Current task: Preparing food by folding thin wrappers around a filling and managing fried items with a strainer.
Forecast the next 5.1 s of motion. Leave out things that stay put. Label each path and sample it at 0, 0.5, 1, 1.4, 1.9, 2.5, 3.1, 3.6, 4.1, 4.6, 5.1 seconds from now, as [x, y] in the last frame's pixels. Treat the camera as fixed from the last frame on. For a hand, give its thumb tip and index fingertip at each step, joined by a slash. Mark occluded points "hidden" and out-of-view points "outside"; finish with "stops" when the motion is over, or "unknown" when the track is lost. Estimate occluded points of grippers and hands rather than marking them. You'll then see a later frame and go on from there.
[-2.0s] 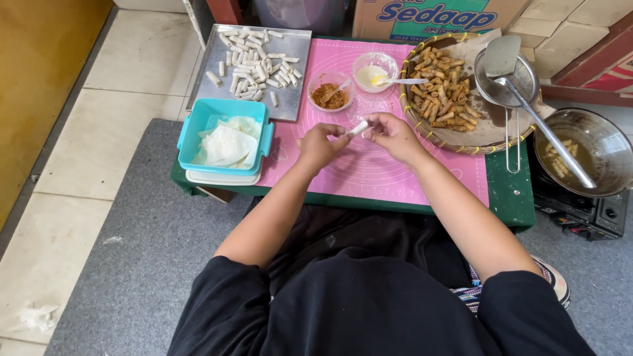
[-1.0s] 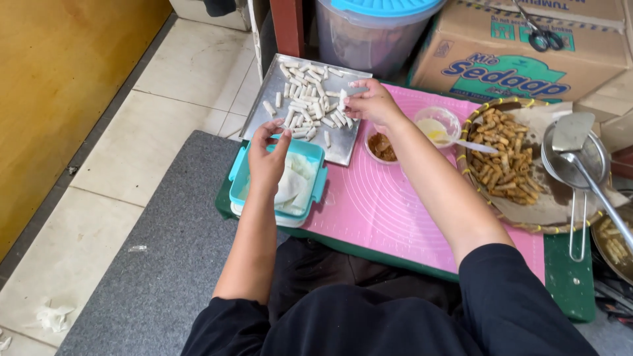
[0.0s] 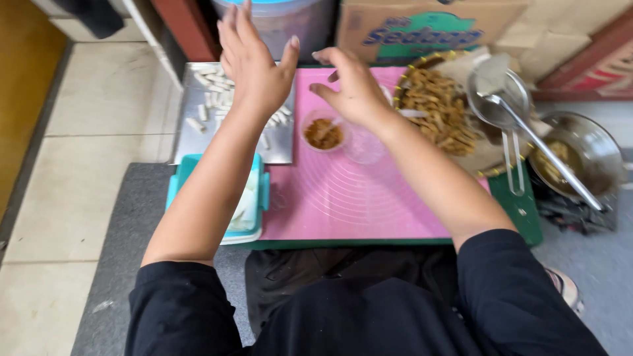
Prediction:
long-handled metal spatula: [525, 127] [525, 127] [532, 127] [531, 129] outside [632, 187] [620, 185] outside outside [616, 186] outside
left hand: [294, 43]/[245, 4] [453, 104]/[423, 72] [504, 155]/[485, 126] [512, 158]/[496, 131] [528, 156]/[515, 129] [531, 160]/[518, 135] [530, 161]/[516, 137] [529, 164]/[514, 139] [526, 166]/[511, 141] [523, 167]/[509, 143] [527, 163]/[519, 143]
right hand: [312, 87]/[317, 57] [586, 165]/[608, 160] [623, 176]/[622, 165] [611, 176]/[629, 166] outside outside outside outside outside outside outside

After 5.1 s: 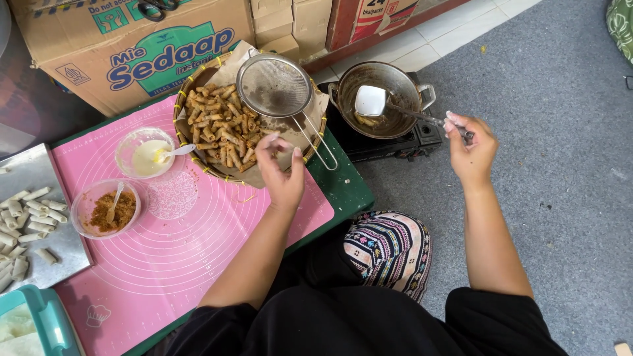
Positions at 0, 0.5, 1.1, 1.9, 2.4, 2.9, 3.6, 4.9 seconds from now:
long-handled metal spatula: [408, 112] [409, 108] [415, 105] [416, 105] [416, 105] [429, 92] [391, 85] [312, 106]
left hand: [298, 149]/[278, 136] [329, 169]/[320, 182] [329, 165]/[320, 172] [324, 164]/[316, 170] [327, 166]/[316, 174] [284, 157]/[275, 152] [172, 198]/[149, 187] [137, 233]/[111, 228]
right hand: [449, 122]/[453, 119] [433, 135]/[433, 129] [435, 143]/[438, 132] [436, 145]/[438, 135] [434, 145]/[435, 135] [467, 123]/[477, 112] [466, 112]/[466, 105] [332, 172]/[354, 169]

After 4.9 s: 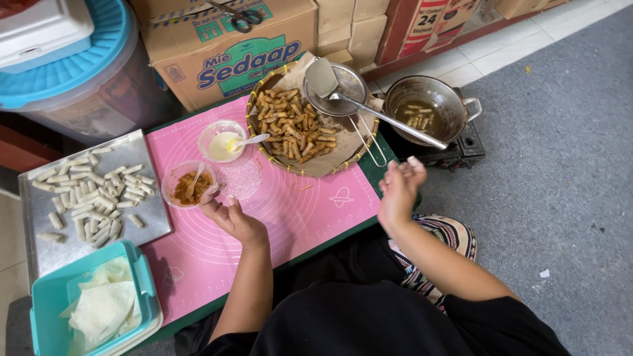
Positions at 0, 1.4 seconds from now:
left hand: [230, 195]/[210, 189] [98, 310]/[92, 307]
right hand: [391, 162]/[410, 161] [117, 294]/[112, 287]

